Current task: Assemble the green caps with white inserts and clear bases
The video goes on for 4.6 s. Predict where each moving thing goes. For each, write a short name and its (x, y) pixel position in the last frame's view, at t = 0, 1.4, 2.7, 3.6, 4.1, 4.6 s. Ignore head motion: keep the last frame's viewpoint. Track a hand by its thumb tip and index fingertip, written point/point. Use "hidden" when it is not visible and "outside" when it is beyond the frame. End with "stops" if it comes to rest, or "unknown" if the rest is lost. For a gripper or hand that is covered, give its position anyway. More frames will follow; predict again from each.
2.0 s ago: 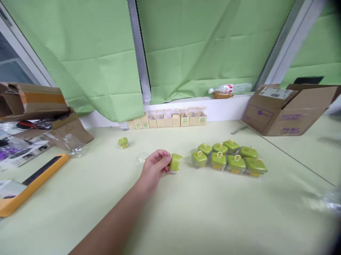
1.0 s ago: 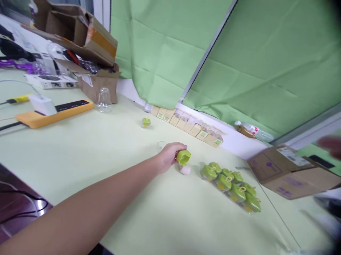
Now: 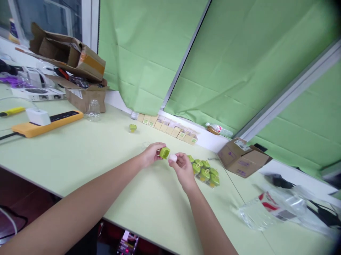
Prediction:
green cap with yellow loop: (165, 153) (171, 151) (170, 154) (172, 151) (175, 159) (178, 160)
white insert: (173, 158) (175, 155) (175, 158) (176, 154) (178, 160) (179, 165)
left hand: (167, 146)/(165, 148) (174, 155)/(175, 148) (175, 156)/(176, 152) (175, 154)/(177, 150) (176, 154)/(176, 151) (152, 147)/(152, 137)
right hand: (169, 160)/(175, 157) (173, 159)/(174, 152) (173, 162)/(177, 156) (173, 161)/(178, 151) (174, 160)/(175, 153) (180, 158)/(179, 158)

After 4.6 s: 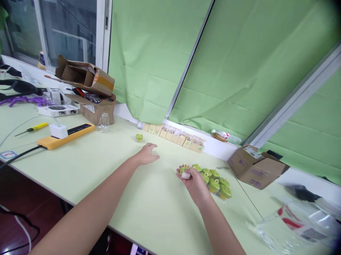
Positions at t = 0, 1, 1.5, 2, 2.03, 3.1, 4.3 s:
green cap with yellow loop: (184, 169) (174, 174) (175, 179) (194, 170) (194, 170) hidden hidden
clear plastic base: (155, 152) (172, 179) (176, 184) hidden hidden hidden hidden
green cap with yellow loop: (139, 137) (139, 137) (139, 137) (139, 137) (139, 137) (173, 175) (174, 176)
clear plastic base: (139, 140) (139, 140) (139, 140) (139, 140) (139, 140) (173, 180) hidden
left hand: (158, 156)/(158, 147) (175, 184)/(179, 174) (174, 168)/(176, 162) (141, 142)/(137, 132) (141, 142)/(137, 132) (175, 184)/(174, 175) (175, 181)/(186, 174)
right hand: (186, 168)/(185, 168) (175, 171)/(171, 169) (178, 174)/(173, 175) (199, 173)/(195, 169) (197, 173)/(194, 168) (175, 171)/(174, 173) (175, 171)/(174, 170)

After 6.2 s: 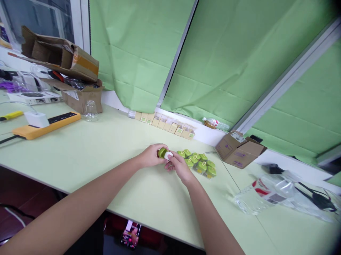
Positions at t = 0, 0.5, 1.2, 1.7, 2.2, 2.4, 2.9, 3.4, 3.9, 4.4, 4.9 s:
right hand: (168, 155)/(165, 154) (167, 158)/(164, 157) (167, 159)/(163, 158) (166, 160)/(163, 159) (166, 160)/(163, 161) (167, 160)/(163, 161) (167, 161)/(163, 162) (166, 161)/(163, 160) (168, 161)/(162, 160) (167, 161)/(162, 159) (168, 158)/(169, 155)

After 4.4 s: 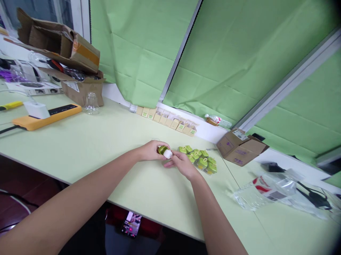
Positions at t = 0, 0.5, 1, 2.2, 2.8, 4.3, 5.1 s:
white insert: (168, 154) (168, 152) (167, 150) (166, 151) (167, 152) (174, 150) hidden
left hand: (166, 159)/(170, 151) (166, 157)/(171, 150) (163, 154)/(170, 149) (163, 154)/(170, 150) (164, 156)/(169, 152) (166, 154)/(172, 145) (165, 155)/(173, 152)
right hand: (169, 156)/(163, 154) (169, 153)/(171, 150) (173, 154)/(173, 155) (167, 152)/(170, 154) (171, 154)/(171, 156) (175, 149)/(176, 147) (169, 152)/(167, 154)

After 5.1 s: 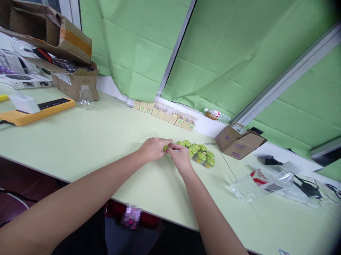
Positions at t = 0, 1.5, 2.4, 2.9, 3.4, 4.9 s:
green cap with yellow loop: (166, 147) (159, 137) (159, 141) (158, 141) (158, 141) (162, 150)
white insert: hidden (173, 143) (172, 146) (168, 153) stops
left hand: (163, 150)/(172, 146) (162, 142)/(162, 134) (159, 145)/(163, 140) (162, 145)/(162, 139) (161, 146)/(163, 138) (166, 148)/(168, 148)
right hand: (167, 147)/(166, 148) (172, 145)/(177, 139) (170, 147)/(173, 144) (165, 153)/(164, 149) (174, 142)/(173, 141) (166, 148)/(163, 153)

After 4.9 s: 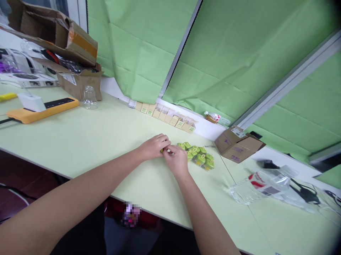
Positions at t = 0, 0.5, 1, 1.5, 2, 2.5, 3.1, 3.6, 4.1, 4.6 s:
green cap with yellow loop: (163, 151) (164, 151) (163, 149) (166, 148) (170, 147) (172, 147) (172, 143) (162, 134) (165, 138) (165, 140)
white insert: (169, 155) (169, 155) (169, 155) (169, 155) (169, 155) (169, 155) (169, 155) (171, 147) (173, 142) (169, 143)
left hand: (167, 148)/(169, 149) (168, 149)/(170, 150) (168, 149)/(170, 148) (170, 149)/(173, 146) (171, 154)/(178, 136) (172, 143)/(170, 145) (172, 137)/(174, 141) (163, 129)/(163, 132) (165, 132)/(166, 135) (167, 133)/(167, 138)
right hand: (167, 149)/(163, 154) (166, 148)/(162, 152) (166, 147)/(165, 146) (167, 146)/(172, 146) (171, 145)/(169, 145) (172, 146)/(171, 145) (172, 141)/(175, 139) (166, 150)/(168, 144) (173, 142)/(174, 138) (168, 143)/(174, 142)

